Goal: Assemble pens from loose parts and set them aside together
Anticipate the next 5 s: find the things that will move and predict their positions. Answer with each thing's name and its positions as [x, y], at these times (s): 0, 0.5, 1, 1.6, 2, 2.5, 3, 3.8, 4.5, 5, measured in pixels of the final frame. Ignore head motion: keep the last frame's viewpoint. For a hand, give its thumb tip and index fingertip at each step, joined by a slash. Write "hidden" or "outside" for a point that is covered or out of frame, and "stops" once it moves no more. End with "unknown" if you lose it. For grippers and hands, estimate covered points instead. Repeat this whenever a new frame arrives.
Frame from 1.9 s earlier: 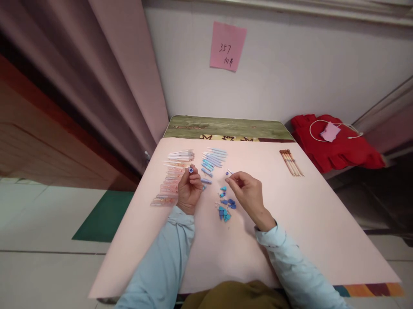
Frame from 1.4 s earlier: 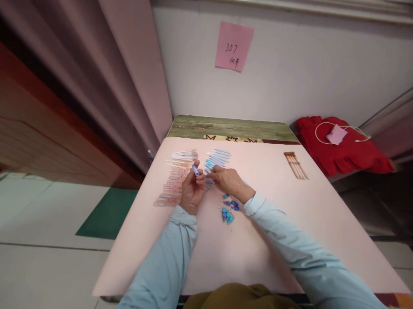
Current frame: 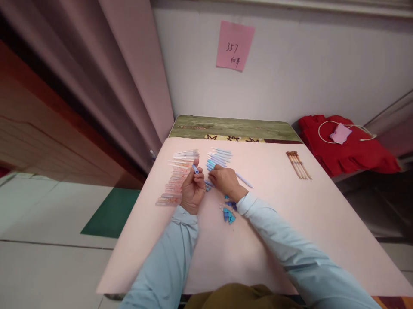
short light blue pen barrel: [196, 170] [189, 167] [192, 168] [207, 172] [206, 171] [207, 172] [209, 171] [218, 180] [224, 183] [225, 185]
left hand: [193, 171]/[196, 160] [186, 169]/[187, 158] [190, 169]/[192, 157] [204, 172]/[208, 163] [204, 172]/[208, 164] [204, 171]/[208, 164] [207, 172]/[211, 165] [218, 178]/[219, 176] [225, 183]/[225, 181] [226, 184]/[225, 182]
right hand: [210, 175]/[212, 178] [208, 175]/[208, 177] [221, 172]/[220, 172] [241, 196]/[238, 196] [233, 200]/[230, 200] [239, 198]/[236, 198] [223, 201]/[224, 205] [232, 190]/[231, 191] [232, 191]/[232, 190] [233, 194]/[234, 191]

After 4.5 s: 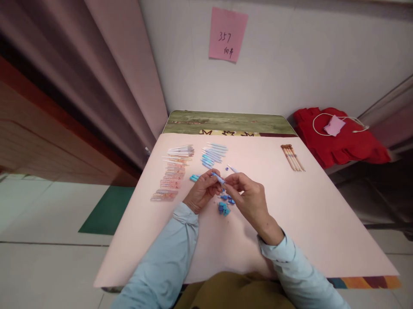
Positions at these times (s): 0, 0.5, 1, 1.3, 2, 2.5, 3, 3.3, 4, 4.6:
left hand: [219, 177]/[219, 175] [220, 179]/[220, 176] [218, 178]/[220, 177] [218, 177]/[219, 176] [213, 171]/[214, 169] [227, 184]/[227, 167] [223, 176]/[217, 165] [218, 172]/[214, 164] [223, 176]/[221, 173] [219, 175]/[218, 172]
right hand: [226, 185]/[226, 184] [226, 188]/[228, 185] [220, 188]/[225, 185] [225, 187]/[223, 182] [235, 182]/[229, 186] [232, 183]/[228, 184] [232, 186]/[228, 183] [233, 190]/[228, 181] [242, 177]/[240, 178] [247, 174]/[245, 176]

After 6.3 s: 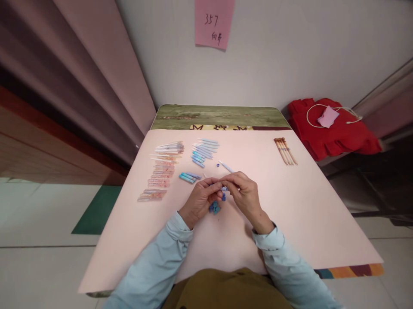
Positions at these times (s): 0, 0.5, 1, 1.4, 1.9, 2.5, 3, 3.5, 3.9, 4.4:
short light blue pen barrel: [220, 189] [220, 190] [221, 192] [219, 187] [221, 190] [220, 186] [217, 175] [215, 173] stops
small thin white pen insert: hidden hidden hidden [228, 180] [221, 183] [227, 180] [222, 183] [216, 186] stops
left hand: [223, 185]/[224, 184] [226, 188]/[224, 189] [228, 191]/[226, 191] [219, 183]/[218, 182] [222, 186]/[222, 184] [219, 177]/[223, 180] [210, 176]/[218, 170] [214, 185]/[216, 168] [215, 185]/[216, 169] [215, 185]/[214, 165]
right hand: [226, 181]/[220, 182] [225, 184]/[225, 184] [224, 186]/[226, 185] [232, 180]/[229, 174] [226, 185]/[230, 177] [231, 178]/[232, 178] [223, 188]/[221, 185] [221, 190]/[220, 187] stops

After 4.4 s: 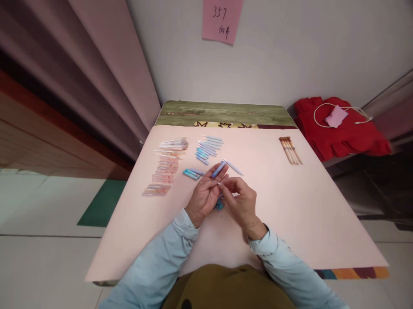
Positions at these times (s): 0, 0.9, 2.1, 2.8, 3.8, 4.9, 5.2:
short light blue pen barrel: [218, 170] [219, 170] [208, 166] [208, 176] [217, 183] [216, 186] [218, 187]
small thin white pen insert: [219, 183] [232, 176] hidden hidden hidden hidden hidden
left hand: [220, 182]/[218, 162] [215, 177]/[220, 167] [207, 167]/[204, 164] [205, 179]/[204, 175] [215, 185]/[215, 180] [217, 187]/[214, 185] [212, 185]/[215, 185]
right hand: [224, 185]/[225, 186] [236, 178]/[235, 177] [230, 179]/[228, 180] [241, 184]/[237, 184] [239, 179]/[235, 174] [229, 192]/[225, 188] [229, 193]/[227, 191]

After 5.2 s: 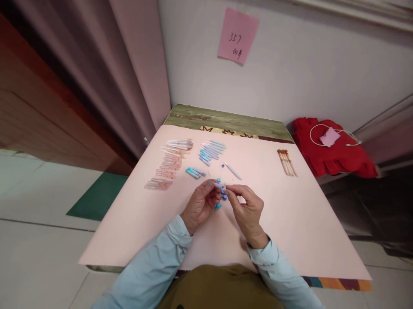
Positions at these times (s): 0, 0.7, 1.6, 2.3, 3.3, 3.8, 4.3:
short light blue pen barrel: [219, 185] [206, 178] [205, 178] [207, 179] [216, 185] [210, 181] [209, 180]
left hand: [214, 182]/[216, 183] [201, 174]/[205, 176] [200, 175]/[205, 176] [202, 176]/[207, 177] [213, 179]/[216, 182] [206, 174]/[209, 177] [205, 176]/[209, 177]
right hand: [229, 190]/[227, 189] [234, 180]/[233, 180] [235, 187]/[234, 189] [230, 184]/[229, 187] [224, 190]/[225, 197] [236, 187]/[237, 193] [238, 194]/[236, 196]

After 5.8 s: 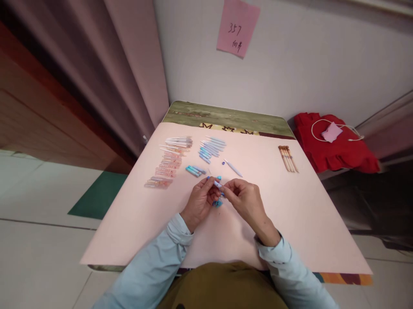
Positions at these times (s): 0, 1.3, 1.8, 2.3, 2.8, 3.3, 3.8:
short light blue pen barrel: [217, 184] [214, 182] [216, 182] [199, 173] [197, 167] [209, 160] [213, 160]
long light blue pen body with white tip: [233, 167] [233, 167] [233, 167] [233, 167] [233, 167] [235, 164] [240, 161]
left hand: [215, 178]/[218, 181] [210, 175]/[214, 179] [212, 176]/[216, 181] [196, 169]/[200, 172] [192, 162]/[196, 163] [203, 159]/[207, 158] [208, 160]/[211, 159]
right hand: [221, 188]/[224, 193] [223, 186]/[224, 191] [220, 185]/[223, 191] [234, 173]/[234, 178] [232, 179]/[229, 180] [242, 169]/[239, 169] [243, 169]/[243, 172]

